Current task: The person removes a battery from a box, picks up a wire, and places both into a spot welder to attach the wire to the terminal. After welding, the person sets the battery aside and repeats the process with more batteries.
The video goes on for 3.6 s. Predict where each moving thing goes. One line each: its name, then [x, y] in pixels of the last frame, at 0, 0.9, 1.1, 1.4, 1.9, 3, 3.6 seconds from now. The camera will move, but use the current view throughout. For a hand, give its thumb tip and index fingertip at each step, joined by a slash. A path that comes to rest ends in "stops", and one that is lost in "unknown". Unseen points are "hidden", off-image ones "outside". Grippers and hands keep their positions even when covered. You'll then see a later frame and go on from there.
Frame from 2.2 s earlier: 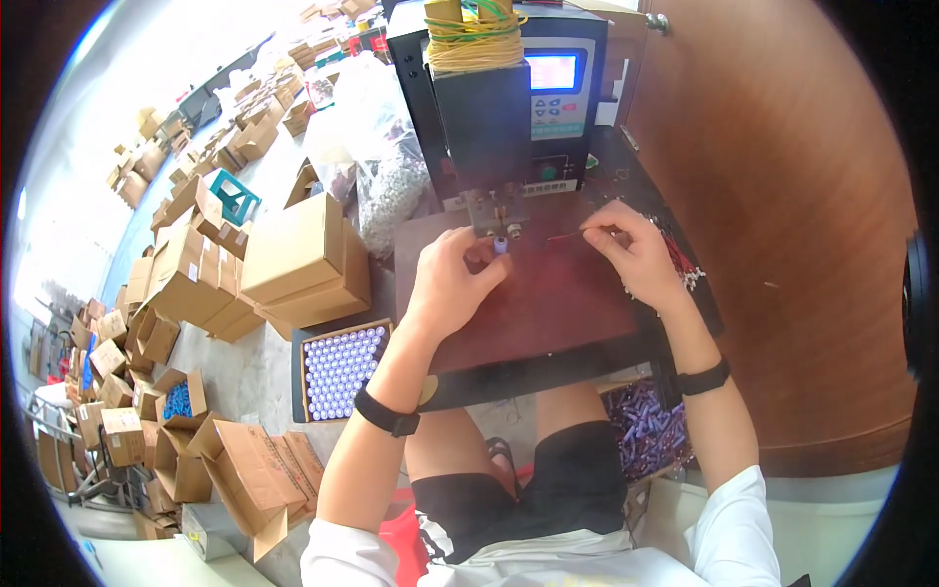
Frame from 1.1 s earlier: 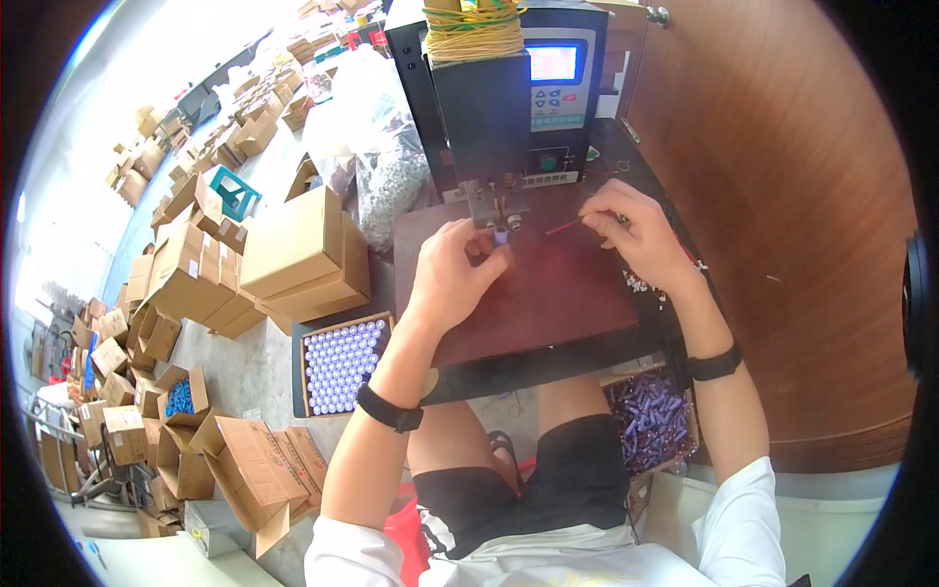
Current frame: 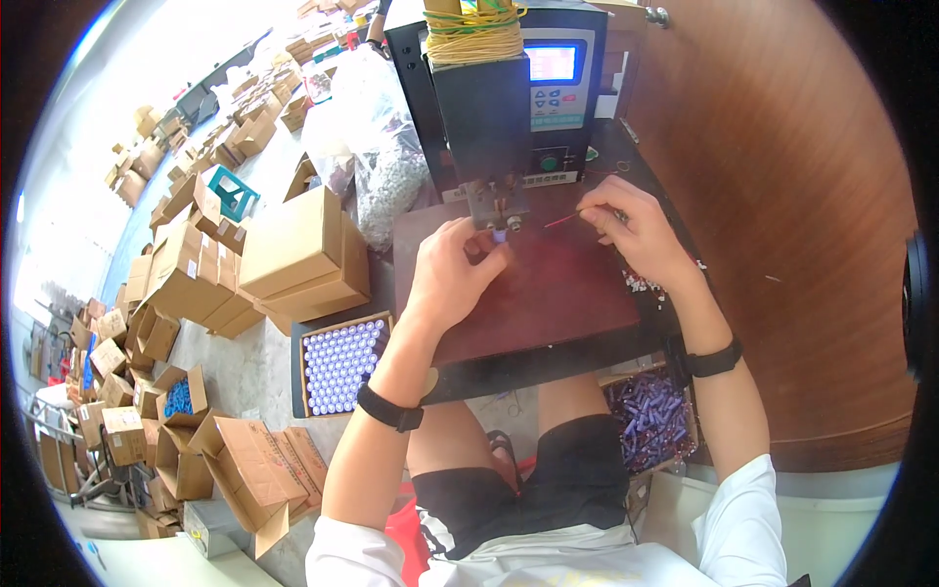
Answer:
purple cylindrical battery: [499, 236] [476, 242] [471, 238] [493, 239] [494, 237] [670, 324] hidden
red wire with white connector: [566, 219] [536, 238] [530, 237] [527, 232] [526, 225] [705, 334] hidden
left hand: [503, 250]/[489, 238] [480, 243]/[464, 244] [484, 244]/[472, 238] [508, 250]/[488, 244] [506, 247]/[489, 243] [520, 281]/[510, 273] [518, 280]/[509, 273]
right hand: [587, 213]/[586, 212] [556, 239]/[553, 242] [551, 237]/[549, 241] [546, 232]/[545, 236] [543, 226]/[543, 228] [729, 337]/[727, 341] [692, 333]/[696, 333]

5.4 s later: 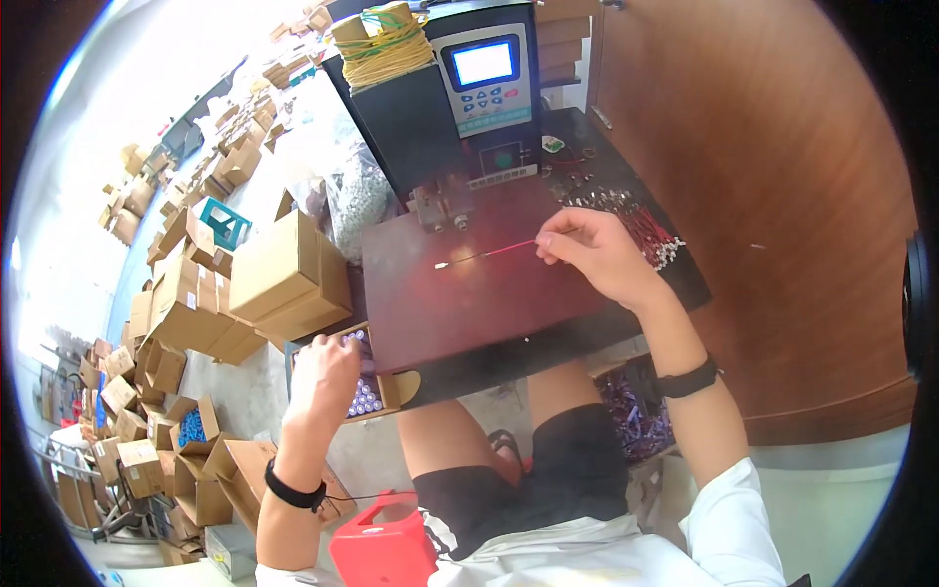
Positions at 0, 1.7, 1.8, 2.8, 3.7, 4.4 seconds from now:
purple cylindrical battery: hidden [462, 238] [461, 238] [446, 242] [459, 238] [692, 345]
red wire with white connector: [502, 251] [530, 221] [529, 221] [492, 239] [494, 229] [705, 366]
left hand: [356, 361]/[348, 360] [470, 251]/[452, 252] [470, 251]/[452, 252] [457, 250]/[445, 245] [467, 249]/[454, 248] [469, 266]/[468, 254]
right hand: [549, 238]/[546, 244] [554, 217]/[549, 224] [554, 217]/[549, 224] [520, 236]/[522, 240] [516, 229]/[518, 233] [721, 345]/[721, 350]

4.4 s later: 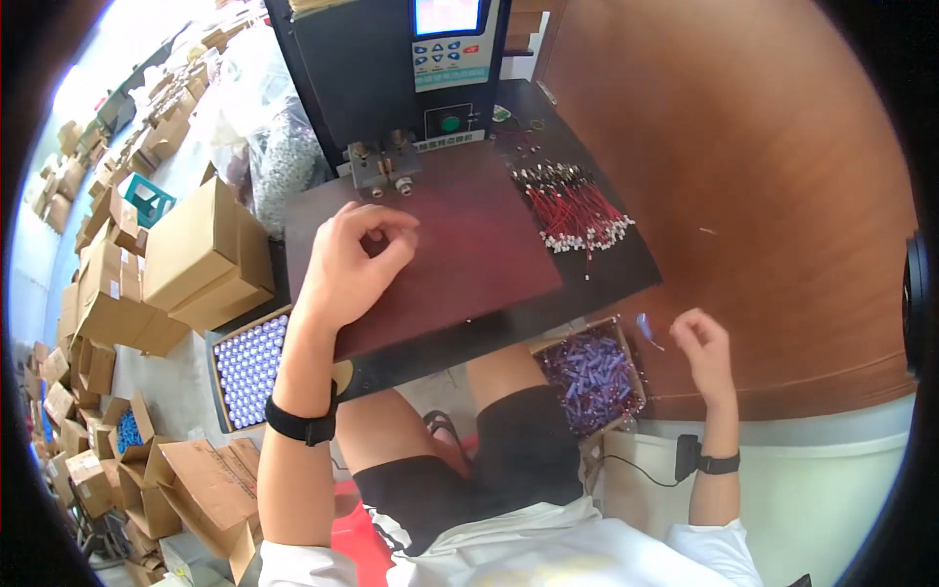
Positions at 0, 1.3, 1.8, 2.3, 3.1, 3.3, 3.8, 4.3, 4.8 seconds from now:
left hand: [407, 239]/[405, 225] [383, 240]/[384, 234] [318, 251]/[316, 245] [329, 253]/[323, 247] [324, 255]/[325, 242] [331, 252]/[321, 241] [331, 250]/[318, 240] [332, 254]/[327, 246] [327, 260]/[329, 248]
right hand: [675, 325]/[675, 330] [600, 357]/[607, 350] [553, 388]/[565, 371] [552, 432]/[556, 413] [558, 388]/[579, 371] [553, 393]/[568, 373] [560, 371]/[576, 362] [569, 381]/[574, 380] [568, 364]/[576, 360]

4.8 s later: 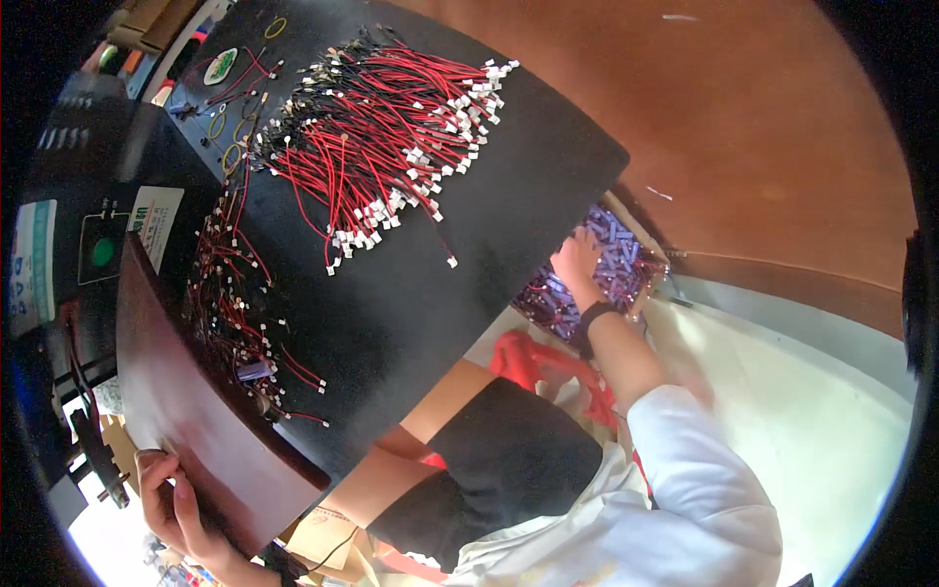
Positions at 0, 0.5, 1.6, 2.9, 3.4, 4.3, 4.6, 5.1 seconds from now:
purple cylindrical battery: hidden hidden hidden [189, 502] [160, 430] [158, 402] [153, 407] [158, 426]
red wire with white connector: [440, 238] [440, 238] [440, 238] [222, 390] [141, 397] [139, 380] [130, 395] [144, 421]
left hand: [178, 486]/[173, 458] [177, 488]/[172, 465] [189, 464]/[182, 447] [195, 501]/[183, 499] [173, 440]/[158, 427] [174, 419]/[157, 400] [171, 427]/[160, 407] [165, 433]/[152, 410]
right hand: [554, 249]/[561, 239] [557, 248]/[568, 240] [471, 225]/[503, 196] [260, 324]/[276, 312] [143, 363]/[161, 355] [145, 346]/[162, 340] [136, 361]/[151, 356] [142, 395]/[156, 385]

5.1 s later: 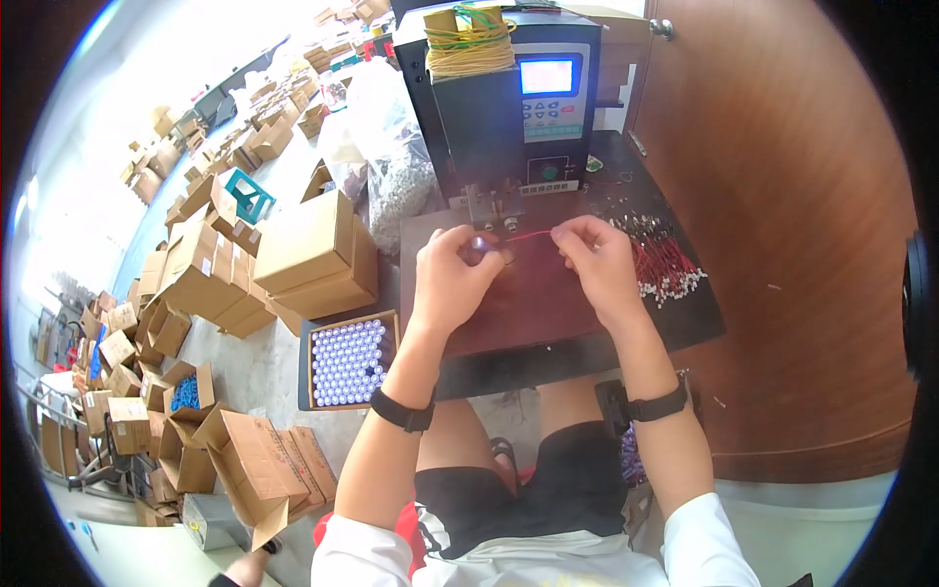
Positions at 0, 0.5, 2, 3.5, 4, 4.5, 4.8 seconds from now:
purple cylindrical battery: [480, 245] [497, 239] [498, 239] hidden hidden hidden hidden
purple cylindrical battery: hidden hidden hidden hidden hidden [390, 290] [451, 274]
left hand: [491, 252]/[481, 238] [507, 254]/[489, 252] [504, 253]/[487, 259] [459, 281]/[469, 263] [388, 340]/[383, 327] [398, 287]/[390, 273] [461, 283]/[449, 264]
right hand: [555, 231]/[552, 237] [552, 231]/[550, 233] [553, 233]/[551, 235] [655, 293]/[666, 291] [678, 285]/[681, 284] [712, 240]/[712, 242] [682, 236]/[678, 238]

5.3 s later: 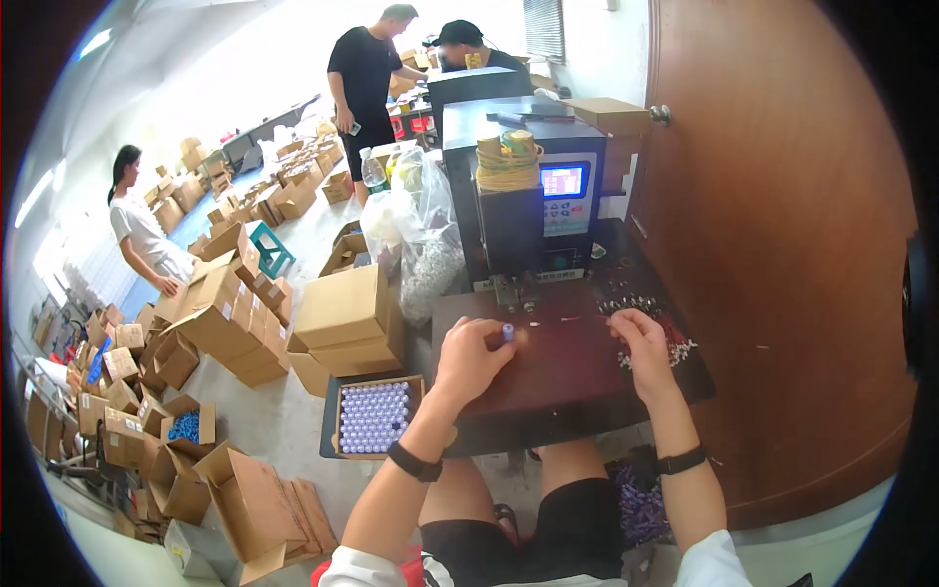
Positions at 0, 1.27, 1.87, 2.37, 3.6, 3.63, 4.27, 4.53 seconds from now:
purple cylindrical battery: [508, 333] [516, 321] [517, 321] [513, 325] [515, 320] [515, 320] [529, 330] [665, 386]
red wire with white connector: [585, 317] [572, 306] [571, 304] [564, 307] [548, 308] [548, 308] [563, 321] [686, 380]
left hand: [514, 344]/[502, 333] [522, 333]/[508, 321] [521, 333]/[507, 321] [517, 338]/[506, 330] [522, 330]/[507, 326] [522, 330]/[507, 326] [528, 340]/[522, 329] [517, 350]/[524, 333]
right hand: [616, 318]/[609, 323] [597, 309]/[589, 314] [596, 306]/[588, 312] [591, 311]/[584, 315] [568, 314]/[563, 317] [569, 314]/[563, 317] [585, 323]/[580, 326] [690, 379]/[687, 383]

